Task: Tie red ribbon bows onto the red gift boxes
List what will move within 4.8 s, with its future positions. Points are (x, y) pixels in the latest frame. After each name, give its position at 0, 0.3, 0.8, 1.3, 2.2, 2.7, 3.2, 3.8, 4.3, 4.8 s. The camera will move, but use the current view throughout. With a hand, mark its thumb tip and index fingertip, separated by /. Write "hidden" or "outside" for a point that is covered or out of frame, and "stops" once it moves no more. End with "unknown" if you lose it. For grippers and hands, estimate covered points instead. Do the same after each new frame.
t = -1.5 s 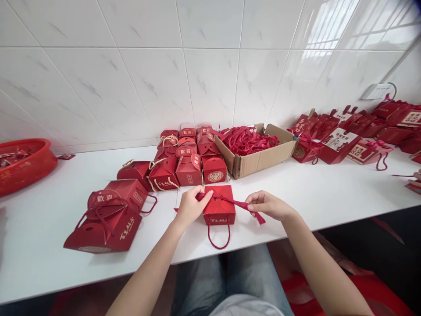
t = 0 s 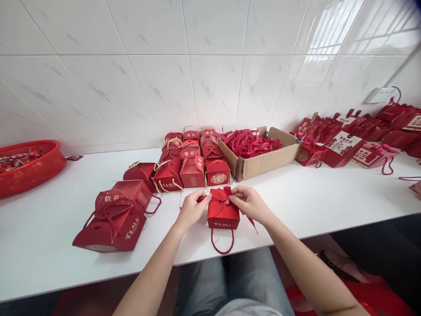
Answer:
red satin ribbon: (222, 198) (221, 198) (218, 195) (225, 196) (222, 190) (222, 192) (221, 192) (222, 193) (226, 192) (227, 196)
left hand: (212, 194)/(203, 204) (215, 201)/(205, 209) (230, 179)/(218, 196) (222, 209)/(221, 192) (222, 200)/(218, 193) (223, 199)/(219, 201) (221, 200)/(219, 200) (218, 198)/(220, 199) (221, 193)/(219, 187) (223, 200)/(225, 202)
right hand: (228, 196)/(228, 198) (226, 199)/(222, 198) (221, 200)/(222, 207) (224, 198)/(223, 205) (222, 196)/(223, 206) (223, 196)/(230, 192) (224, 200)/(220, 199) (226, 198)/(222, 199) (224, 194)/(222, 201) (230, 196)/(225, 200)

